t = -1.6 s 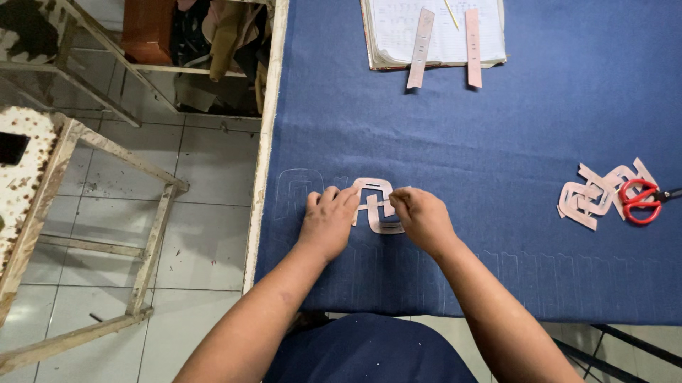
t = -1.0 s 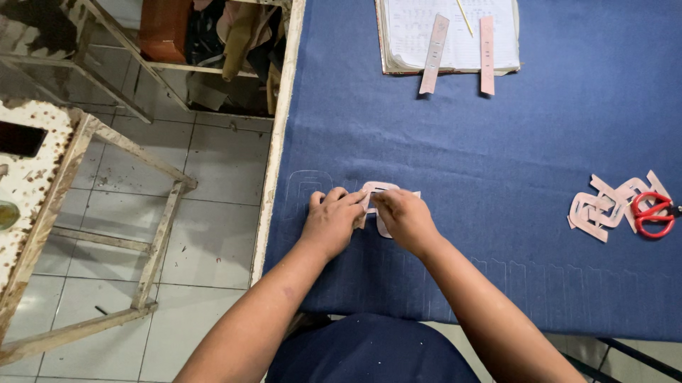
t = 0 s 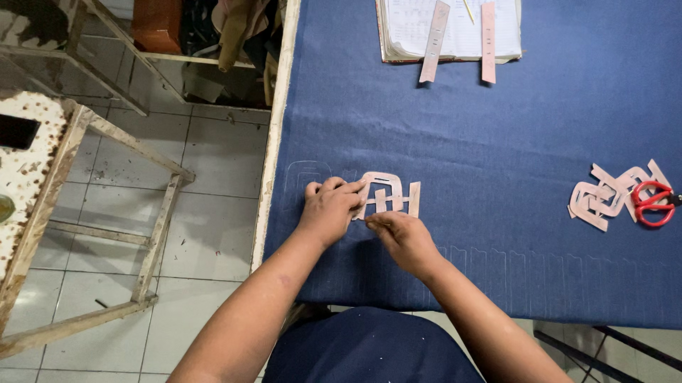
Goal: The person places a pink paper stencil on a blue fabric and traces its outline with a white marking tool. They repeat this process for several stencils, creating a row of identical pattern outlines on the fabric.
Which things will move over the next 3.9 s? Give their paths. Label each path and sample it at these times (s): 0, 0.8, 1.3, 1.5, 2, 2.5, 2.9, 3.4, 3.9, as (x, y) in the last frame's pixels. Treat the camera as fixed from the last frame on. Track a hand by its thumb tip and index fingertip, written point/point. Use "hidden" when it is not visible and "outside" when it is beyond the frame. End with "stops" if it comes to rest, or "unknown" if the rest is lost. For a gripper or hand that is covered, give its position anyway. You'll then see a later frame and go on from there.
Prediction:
thin yellowish marking pen: (367, 220) (367, 222) (384, 196) (381, 193) (391, 186) (395, 197) (398, 218) (412, 194) (416, 184)
left hand: (356, 208)/(362, 204) (354, 208)/(362, 204) (358, 209)/(366, 191) (359, 208)/(367, 190) (368, 214)/(377, 205) (380, 211)/(379, 202) (381, 214)/(392, 195) stops
right hand: (372, 227)/(369, 221) (372, 226)/(369, 223) (387, 199)/(387, 195) (385, 194)/(385, 192) (392, 187)/(394, 184) (399, 200)/(398, 196) (402, 220)/(401, 215) (414, 197)/(417, 195) (419, 183)/(419, 179)

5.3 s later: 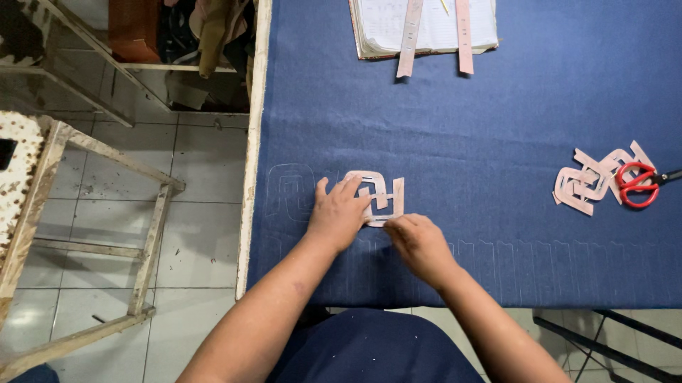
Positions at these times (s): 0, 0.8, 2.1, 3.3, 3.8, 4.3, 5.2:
pink paper stencil: (374, 198) (375, 198) (374, 199) (428, 211) (430, 216) (443, 208) (424, 208)
thin yellowish marking pen: (386, 224) (368, 207) (376, 178) hidden hidden hidden hidden
left hand: (364, 216)/(369, 200) (349, 204)/(363, 190) (365, 222)/(365, 197) (350, 220)/(338, 179) (342, 223)/(329, 183) (355, 219)/(348, 186) (393, 232)/(392, 210)
right hand: (389, 231)/(388, 226) (373, 210)/(372, 205) (375, 179)/(375, 174) (443, 204)/(462, 196) (451, 207)/(461, 201) (470, 210)/(467, 212) (454, 206)/(460, 185)

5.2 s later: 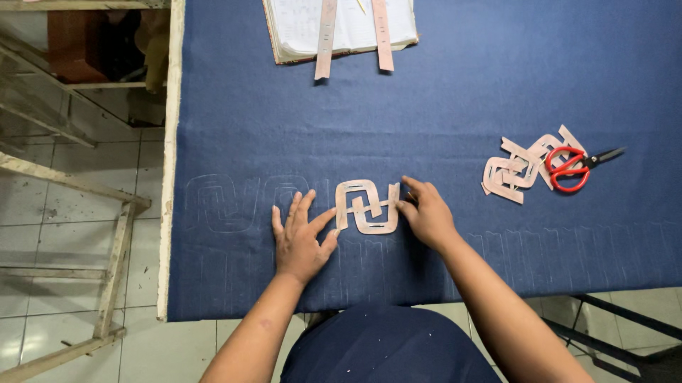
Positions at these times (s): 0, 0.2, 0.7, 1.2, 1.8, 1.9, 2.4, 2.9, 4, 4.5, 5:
thin yellowish marking pen: hidden hidden (409, 194) (408, 192) (410, 194) (410, 194) (409, 193) (407, 192) hidden (350, 173) (387, 196)
left hand: (335, 234)/(334, 212) (336, 234)/(334, 212) (335, 230)/(332, 210) (336, 230)/(333, 211) (336, 230)/(333, 211) (336, 230)/(333, 211) (336, 229)/(333, 213) (342, 225)/(350, 211) (371, 233)/(367, 211) (371, 229)/(371, 205) (370, 228)/(369, 205)
right hand: (398, 203)/(404, 181) (395, 203)/(401, 179) (398, 202)/(400, 179) (398, 203)/(400, 176) (398, 204)/(399, 177) (398, 204)/(399, 177) (398, 204)/(400, 177) (397, 203)/(400, 177) (340, 190)/(338, 193) (353, 172)/(353, 173) (390, 197)/(389, 194)

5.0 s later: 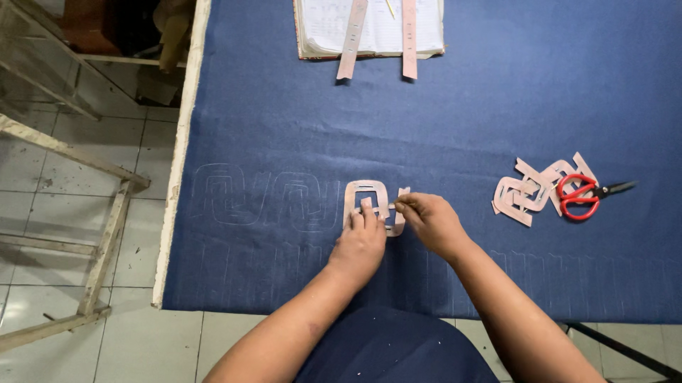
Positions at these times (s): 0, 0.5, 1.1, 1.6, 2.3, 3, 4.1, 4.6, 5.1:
thin yellowish marking pen: (395, 204) (398, 219) (386, 221) (384, 203) (362, 208) (362, 227) (368, 202) (375, 194) (381, 208)
left hand: (374, 234)/(376, 211) (371, 237)/(378, 214) (359, 226)/(367, 218) (353, 226)/(350, 206) (346, 219)/(351, 207) (341, 210)/(353, 206) (351, 219)/(351, 203) (360, 222)/(364, 212) (369, 228)/(368, 209)
right hand: (399, 206)/(398, 202) (403, 221)/(399, 215) (393, 226)/(389, 220) (388, 205)/(385, 201) (365, 210)/(362, 205) (367, 233)/(364, 229) (371, 202)/(371, 199) (377, 198)/(377, 193) (385, 211)/(383, 207)

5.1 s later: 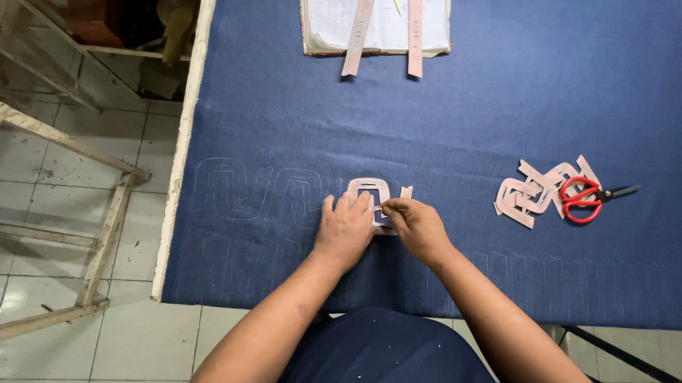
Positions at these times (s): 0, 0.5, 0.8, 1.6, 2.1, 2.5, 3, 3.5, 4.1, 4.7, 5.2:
thin yellowish marking pen: (383, 206) (398, 220) (403, 201) (409, 187) (417, 188) (414, 201) (405, 232) (389, 233) (378, 230) (388, 229) (384, 184)
left hand: (371, 226)/(369, 207) (374, 229)/(383, 205) (372, 229)/(382, 206) (371, 227)/(382, 205) (371, 229)/(381, 205) (372, 230)/(381, 209) (367, 227)/(370, 216) (355, 221)/(362, 199) (353, 219)/(364, 208) (371, 231)/(365, 209) (371, 230)/(369, 200)
right hand: (387, 210)/(385, 206) (398, 225)/(397, 221) (404, 205)/(405, 201) (411, 184)/(411, 181) (420, 191)/(418, 186) (417, 207)/(415, 201) (408, 238)/(408, 232) (390, 239)/(390, 233) (383, 234)/(382, 229) (393, 232)/(392, 227) (388, 186)/(386, 183)

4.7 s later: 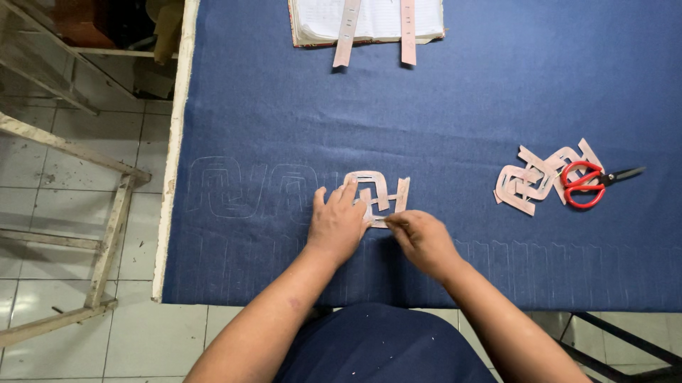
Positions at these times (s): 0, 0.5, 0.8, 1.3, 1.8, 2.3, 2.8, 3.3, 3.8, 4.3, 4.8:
pink paper stencil: (375, 199) (376, 198) (374, 199) (374, 197) (371, 197) (372, 200) (393, 179) (430, 200) stops
thin yellowish marking pen: (387, 221) (381, 176) (366, 176) (333, 179) (292, 174) (329, 159) (404, 184) (476, 208) (477, 208) (474, 213) (473, 214)
left hand: (370, 224)/(363, 202) (370, 223)/(367, 194) (369, 213)/(367, 200) (370, 220)/(363, 193) (362, 225)/(355, 194) (362, 219)/(346, 190) (359, 217)/(343, 192) (397, 226)/(396, 207) stops
right hand: (392, 225)/(390, 219) (386, 178)/(384, 175) (373, 174)/(374, 170) (371, 169)/(362, 159) (303, 175)/(292, 163) (333, 172)/(328, 157) (418, 160)/(421, 158) (458, 211)/(464, 206) (461, 213)/(464, 200) (462, 219)/(462, 200) (461, 219)/(461, 199)

